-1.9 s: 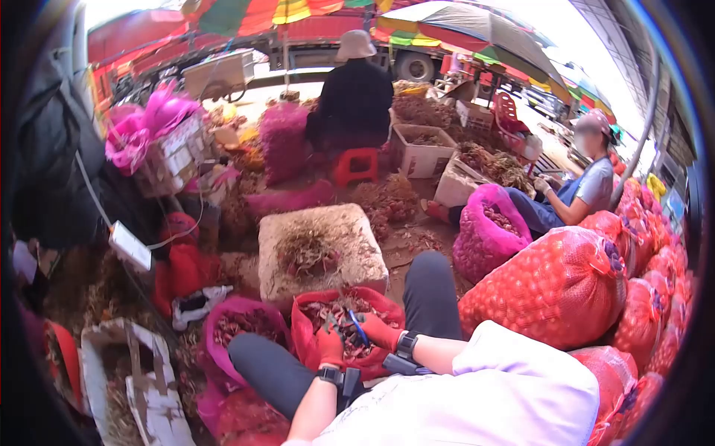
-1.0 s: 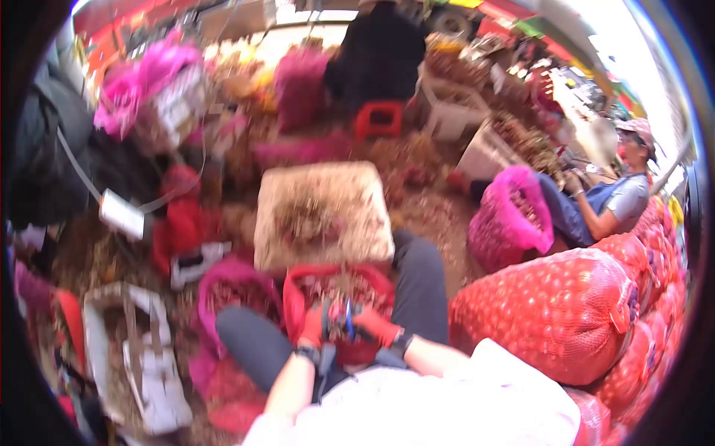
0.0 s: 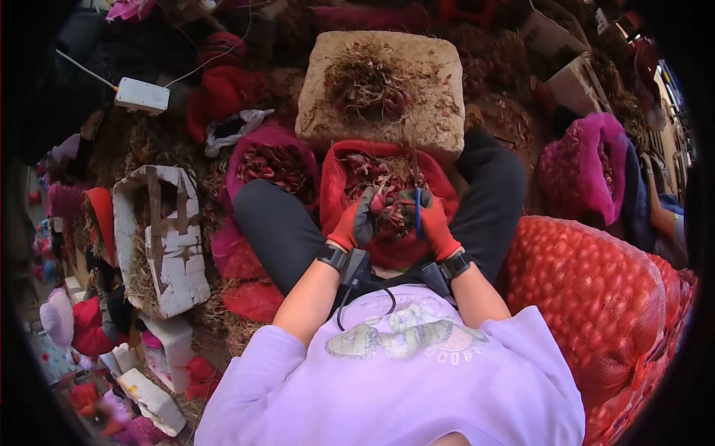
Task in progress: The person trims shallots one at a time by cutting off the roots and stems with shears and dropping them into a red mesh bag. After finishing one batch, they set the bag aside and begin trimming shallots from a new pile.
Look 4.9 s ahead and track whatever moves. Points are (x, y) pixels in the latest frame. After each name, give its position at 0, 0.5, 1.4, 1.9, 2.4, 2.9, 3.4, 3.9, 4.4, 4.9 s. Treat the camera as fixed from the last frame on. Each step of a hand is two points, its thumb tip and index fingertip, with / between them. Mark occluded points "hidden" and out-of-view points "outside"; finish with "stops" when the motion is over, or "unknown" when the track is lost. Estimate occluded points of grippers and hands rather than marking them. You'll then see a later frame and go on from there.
blue-handled shears: (417, 192) (384, 191) (376, 196) (385, 194) (399, 194) (394, 192) (410, 216) (401, 215) (409, 223) (409, 225)
small red shallot: (378, 202) (374, 205) (369, 206) (375, 208) (373, 202) (375, 201) (357, 197) (367, 206) (358, 196) (366, 201)
left hand: (367, 190)/(380, 190) (365, 198)/(379, 200) (369, 201)/(383, 196) (377, 208)/(388, 205) (364, 202)/(373, 192) (374, 202)/(383, 198) (348, 186)/(364, 192) (359, 194)/(383, 195) (349, 186)/(367, 189) (357, 191)/(379, 193)
right hand: (405, 203)/(403, 198) (387, 204)/(388, 196) (383, 208)/(389, 194) (390, 204)/(393, 197) (395, 206)/(399, 197) (389, 203)/(391, 198) (405, 234)/(421, 218) (401, 233)/(417, 217) (406, 238)/(424, 230) (410, 236)/(421, 228)

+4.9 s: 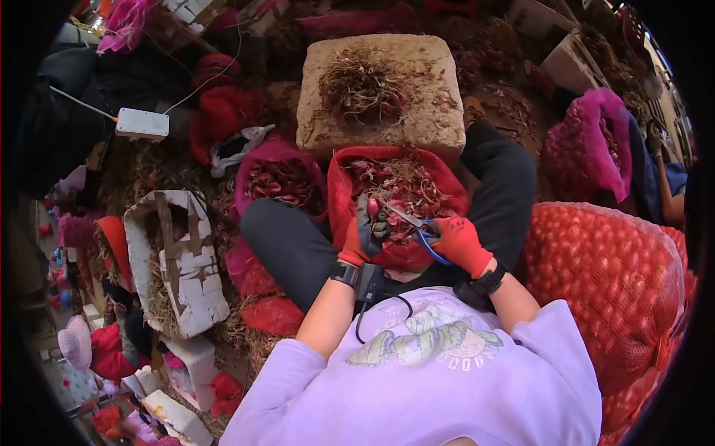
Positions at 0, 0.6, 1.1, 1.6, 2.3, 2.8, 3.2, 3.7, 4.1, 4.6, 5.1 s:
blue-handled shears: (418, 225) (377, 203) (419, 182) (423, 221) (424, 224) (433, 234) (425, 223) (426, 223) (428, 225) (428, 232) (420, 221)
small red shallot: (373, 206) (378, 217) (388, 211) (378, 195) (378, 198) (383, 207) (374, 198) (381, 202) (378, 201) (381, 207) (347, 205)
left hand: (363, 197)/(385, 197) (375, 205)/(391, 219) (375, 205)/(389, 205) (375, 200)/(379, 187) (375, 206)/(372, 189) (381, 215)/(380, 194) (360, 200)/(369, 188) (371, 204)/(378, 193) (384, 211)/(374, 186) (385, 217)/(377, 192) (330, 205)/(332, 189)
right hand: (420, 237)/(431, 228) (394, 217)/(391, 197) (411, 202)/(417, 189) (419, 244)/(434, 226) (419, 241)/(429, 231) (431, 247)/(436, 242) (426, 240)/(440, 227) (432, 241)/(444, 230) (426, 242)/(435, 232) (428, 248)/(431, 245) (419, 242)/(425, 235)

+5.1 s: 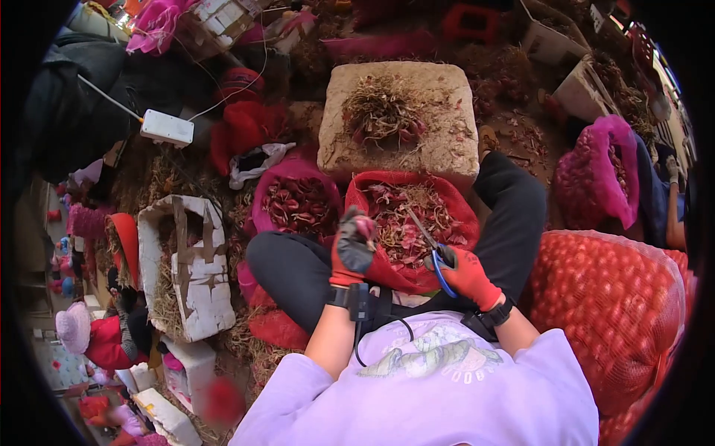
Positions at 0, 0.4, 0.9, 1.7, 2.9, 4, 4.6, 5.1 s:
blue-handled shears: (432, 245) (444, 234) (429, 200) (430, 209) (411, 236) (406, 223) (419, 220) (430, 228)
red shallot cluster with dry stem: hidden hidden (358, 136) (355, 191) (365, 210) (371, 210) (401, 236) (414, 237)
left hand: (348, 225)/(351, 210) (324, 183)/(328, 178) (373, 141)/(360, 134) (360, 197)/(358, 187) (373, 218)/(365, 201) (373, 224)/(369, 201) (391, 230)/(398, 233) (404, 231)/(413, 227)
right hand: (430, 265)/(436, 258) (440, 252)/(441, 246) (430, 218)/(430, 215) (426, 219)/(427, 221) (413, 244)/(407, 254) (409, 233)/(410, 242) (415, 236)/(412, 228) (422, 240)/(426, 233)

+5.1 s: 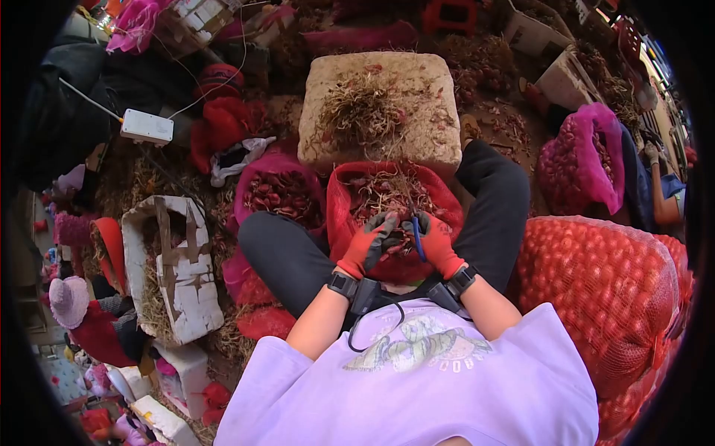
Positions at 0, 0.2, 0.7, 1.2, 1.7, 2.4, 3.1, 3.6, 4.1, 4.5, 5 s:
blue-handled shears: (413, 216) (412, 216) (411, 214) (401, 216) (406, 218) (408, 231) (418, 233) (427, 232) (420, 235) stops
red shallot cluster with dry stem: (398, 226) (383, 223) (393, 234) (393, 222) (372, 221) (377, 218) (376, 215) (372, 214) (377, 216) stops
left hand: (388, 221)/(397, 216) (380, 223)/(384, 212) (396, 231)/(403, 221) (382, 218)/(392, 214) (358, 212)/(373, 217) (374, 221)/(374, 212) (363, 212)/(370, 209) (357, 206)/(366, 209) (364, 211)/(371, 209) (371, 214)/(377, 211) (378, 211)/(377, 199)
right hand: (407, 229)/(410, 222) (405, 231)/(409, 219) (403, 233)/(401, 217) (399, 227)/(401, 216) (404, 237)/(412, 223) (410, 250)/(423, 239) (423, 252)/(437, 240) (429, 251)/(441, 239) (426, 256)/(438, 241) (424, 257)/(436, 246) (420, 252)/(429, 247)

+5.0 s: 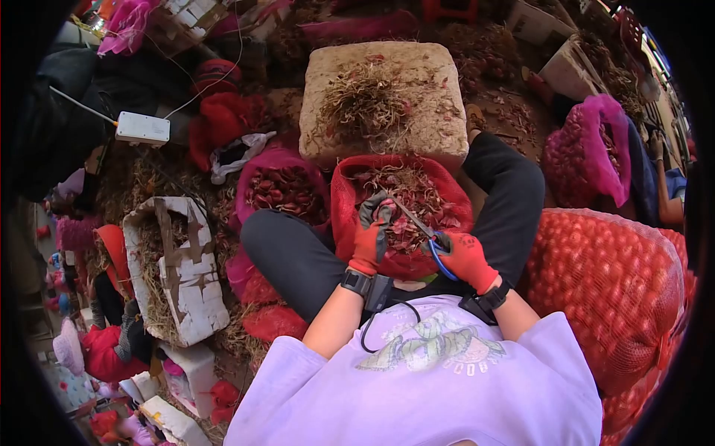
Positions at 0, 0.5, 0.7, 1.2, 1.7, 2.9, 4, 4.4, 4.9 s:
blue-handled shears: (429, 234) (433, 238) (441, 211) (433, 206) (422, 208) (424, 210) (424, 211) (446, 191) (435, 203)
red shallot cluster with dry stem: (385, 207) (387, 213) (388, 222) (409, 220) (411, 228) (409, 236) (410, 221) (426, 214) (423, 225)
left hand: (385, 208)/(383, 195) (377, 208)/(389, 203) (394, 221)/(398, 212) (401, 230)/(403, 214) (408, 241)/(405, 223) (404, 230)/(408, 229) (401, 224)/(407, 225) (399, 223)/(403, 218) (414, 236)/(414, 217)
right hand: (429, 249)/(438, 244) (434, 250)/(438, 244) (431, 227)/(426, 224) (421, 218)/(417, 211) (420, 225)/(413, 221) (420, 227)/(415, 226) (414, 228)/(412, 213) (431, 214)/(426, 199) (430, 218)/(418, 214)

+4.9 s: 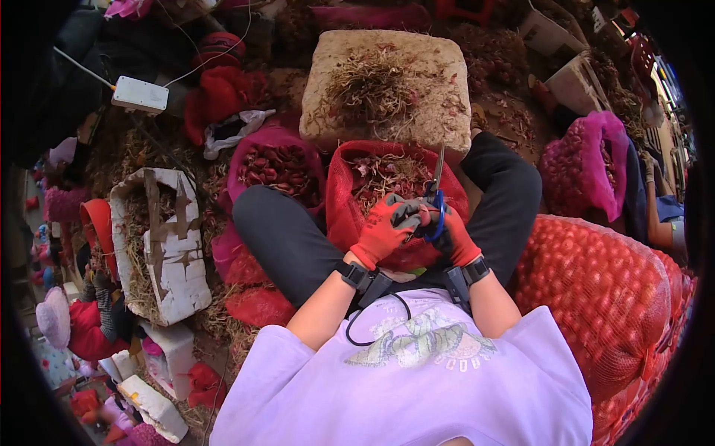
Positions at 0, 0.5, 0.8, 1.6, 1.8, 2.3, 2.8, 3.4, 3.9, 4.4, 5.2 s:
blue-handled shears: (436, 194) (432, 195) (427, 196) (414, 200) (420, 198) (410, 195) (436, 195) (438, 198) (435, 197) (435, 197) (423, 230)
red shallot cluster with dry stem: (422, 215) (417, 216) (417, 220) (406, 207) (408, 202) (407, 206) (423, 204) (426, 208) (422, 209) (430, 214) (383, 200)
left hand: (412, 226)/(414, 206) (409, 229)/(411, 213) (406, 225)/(404, 214) (397, 207)/(401, 204) (395, 205)/(396, 200) (401, 208)/(400, 196) (405, 211)/(408, 204) (413, 223)/(406, 202) (411, 215)/(411, 196) (402, 208)/(407, 205) (377, 202)/(387, 201)
right hand: (430, 209)/(418, 204) (423, 214)/(414, 210) (421, 217)/(413, 215) (409, 217)/(412, 206) (409, 216)/(407, 203) (412, 211)/(416, 203) (431, 213)/(418, 210) (435, 216)/(420, 208) (431, 219)/(420, 213) (441, 212)/(426, 218) (428, 252)/(442, 240)

